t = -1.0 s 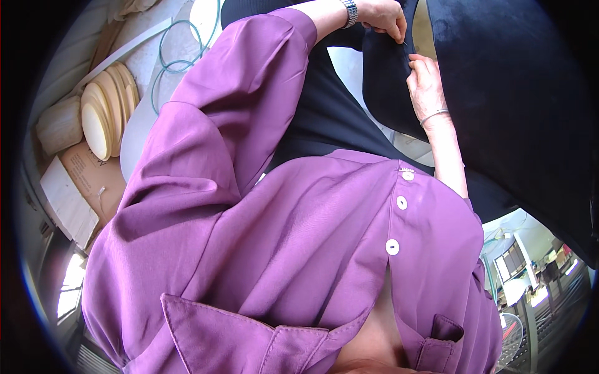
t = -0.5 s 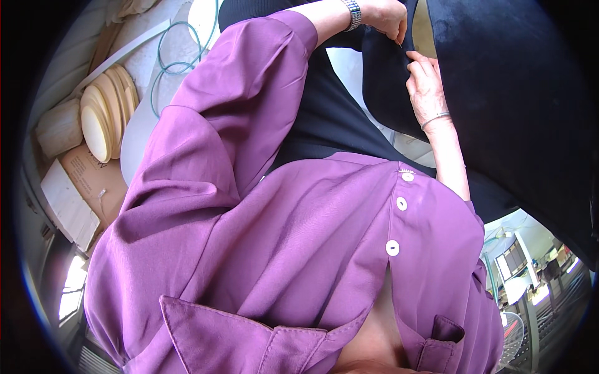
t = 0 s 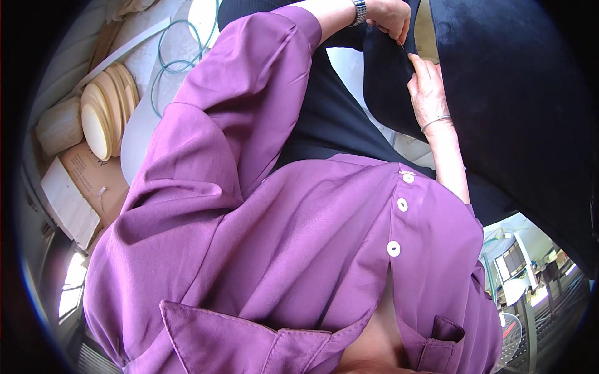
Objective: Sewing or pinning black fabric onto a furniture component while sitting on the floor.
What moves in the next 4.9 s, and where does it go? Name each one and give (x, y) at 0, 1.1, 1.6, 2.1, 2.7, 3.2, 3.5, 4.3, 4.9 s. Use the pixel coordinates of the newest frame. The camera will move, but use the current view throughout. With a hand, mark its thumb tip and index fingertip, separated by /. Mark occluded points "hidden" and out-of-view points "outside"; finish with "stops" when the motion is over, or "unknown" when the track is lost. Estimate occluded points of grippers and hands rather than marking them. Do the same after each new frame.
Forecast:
sewing needle with thread: hidden (403, 46) (404, 48) (404, 52) (409, 55) (417, 60) (415, 59) hidden hidden
left hand: (392, 38)/(396, 43) (398, 40)/(396, 36) (397, 39)/(399, 46) (398, 41)/(399, 44) (407, 38)/(405, 38) (412, 57)/(414, 54) (413, 57)/(422, 55) unknown
right hand: (415, 76)/(409, 59) (413, 80)/(405, 62) (413, 81)/(405, 62) (415, 79)/(407, 61) (414, 81)/(408, 65) (415, 76)/(409, 62) (415, 76)/(409, 61) (414, 78)/(408, 64) (411, 63)/(406, 43)

